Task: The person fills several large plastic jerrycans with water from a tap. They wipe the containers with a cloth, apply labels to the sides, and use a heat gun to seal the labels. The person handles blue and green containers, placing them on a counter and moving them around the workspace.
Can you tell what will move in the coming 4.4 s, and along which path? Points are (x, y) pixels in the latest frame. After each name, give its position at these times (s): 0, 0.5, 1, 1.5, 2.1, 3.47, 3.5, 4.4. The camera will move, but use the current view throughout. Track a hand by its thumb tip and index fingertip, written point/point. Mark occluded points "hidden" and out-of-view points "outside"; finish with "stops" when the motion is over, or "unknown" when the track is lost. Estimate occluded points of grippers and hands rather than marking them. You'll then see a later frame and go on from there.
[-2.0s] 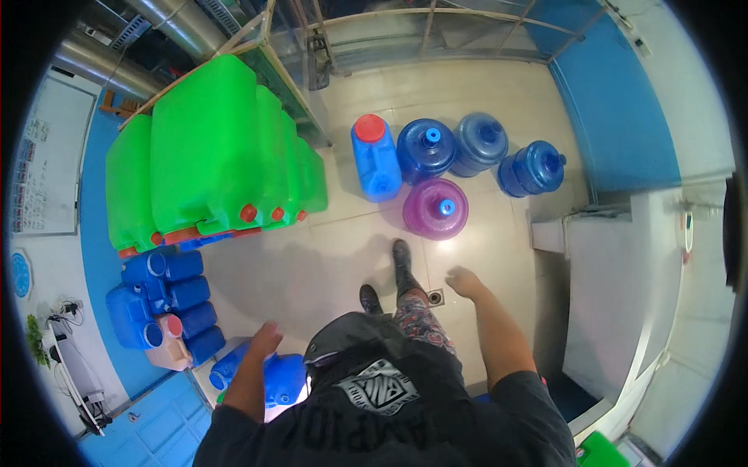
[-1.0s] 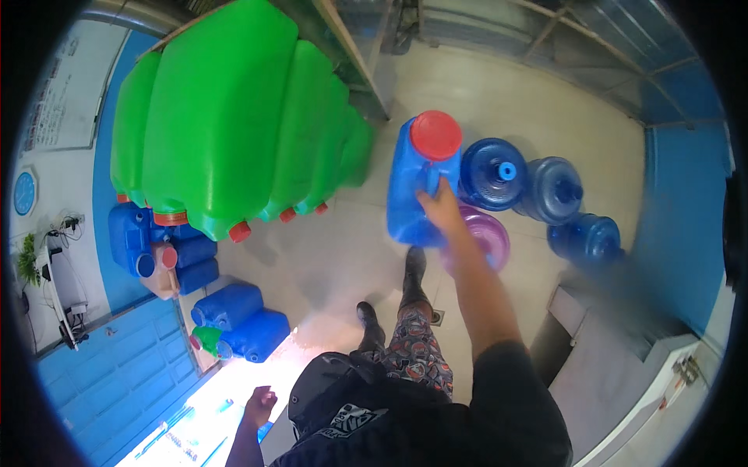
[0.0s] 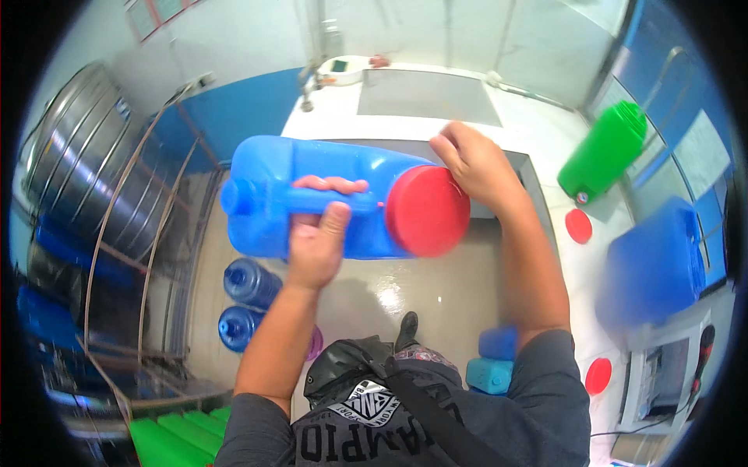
light blue plastic jerrycan: (333, 198) (460, 124) (483, 83) (508, 97) (534, 89) (551, 82) (552, 84) (555, 111)
red screw cap: (428, 210) (532, 166) (544, 165) (542, 232) (570, 310) (604, 133) (604, 127) (592, 48)
left hand: (344, 214)/(330, 190) (518, 185)/(518, 169) (528, 147)/(532, 136) (535, 172)/(540, 167) (552, 168)/(558, 163) (562, 48)/(567, 48) (565, 53)/(570, 53) (585, 46)/(594, 47)
right hand: (429, 150)/(436, 147) (524, 171)/(523, 164) (543, 177)/(542, 179) (542, 239)/(548, 249) (542, 313)/(581, 325) (585, 157)/(612, 159) (585, 152)/(612, 153) (608, 111)/(625, 120)

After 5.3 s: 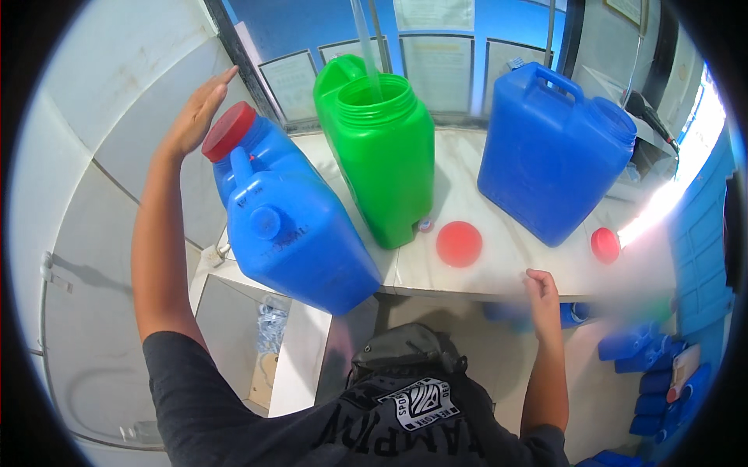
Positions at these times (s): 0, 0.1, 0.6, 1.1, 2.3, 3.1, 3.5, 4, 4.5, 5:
small printed plastic seal sleeve: hidden hidden hidden hidden hidden hidden (626, 167) (627, 160) (652, 195) (418, 208)
left hand: (232, 95)/(240, 78) (245, 97)/(253, 85) (218, 72)/(230, 55) (219, 232)/(212, 208) (244, 201)/(225, 211) (205, 235)/(190, 215) (216, 224)/(199, 210) (220, 215)/(198, 216) (247, 212)/(224, 216) (270, 228)/(246, 202)
right hand: (528, 280)/(530, 273) (526, 277)/(526, 270) (568, 276)/(567, 271) (630, 202)/(630, 199) (632, 161)/(635, 160) (639, 160)/(642, 160) (627, 169)/(629, 170) (631, 160)/(632, 163) (654, 200)/(649, 199) (429, 272)/(415, 171)

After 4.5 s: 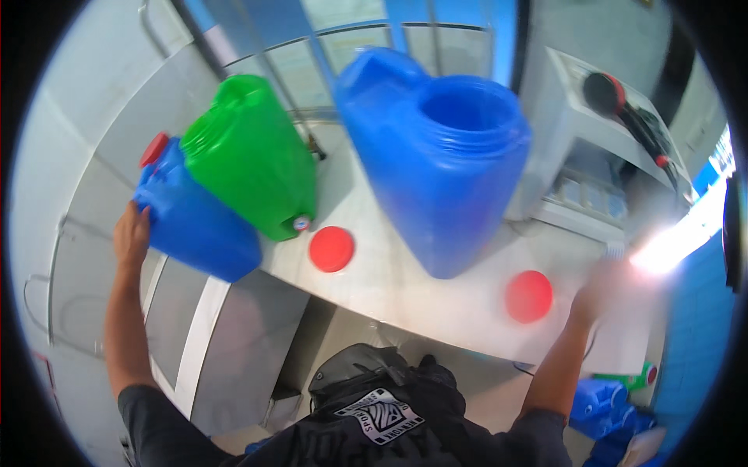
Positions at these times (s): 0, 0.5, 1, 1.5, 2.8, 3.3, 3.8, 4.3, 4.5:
small printed plastic seal sleeve: (615, 250) (178, 227) (173, 199) (189, 235) (409, 282) (399, 262) (164, 227) (135, 221) (141, 215)
red and black heat gun: (622, 111) (622, 111) (622, 111) (622, 111) (622, 111) (622, 111) (614, 98) (663, 103) (692, 208)
left hand: (144, 210)/(136, 211) (154, 221)/(141, 206) (153, 209)/(139, 218) (174, 247)/(173, 231) (397, 287)/(396, 275) (385, 256)/(395, 251) (162, 230)/(160, 229) (131, 222)/(134, 225) (136, 216)/(137, 219)
right hand: (613, 260)/(609, 255) (184, 270)/(180, 201) (174, 234)/(179, 183) (216, 245)/(208, 219) (421, 292)/(426, 284) (429, 283)/(439, 261) (617, 117)/(637, 116) (677, 150)/(671, 124) (665, 361)/(661, 213)

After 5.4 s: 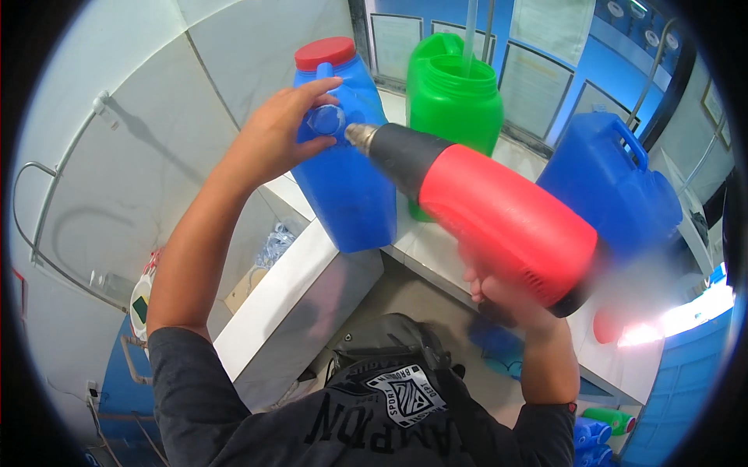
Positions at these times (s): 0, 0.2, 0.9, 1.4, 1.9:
red and black heat gun: (491, 216) (493, 213) (507, 208) hidden (688, 200)
left hand: (326, 138)/(340, 80) (323, 143)/(340, 81) (338, 135)/(315, 99) (321, 123)/(302, 96) (328, 68)/(277, 70)
right hand: (481, 281)/(475, 244) (477, 283)/(470, 245) (504, 281)/(493, 250) (717, 321)/(715, 293) (688, 215)/(692, 207)

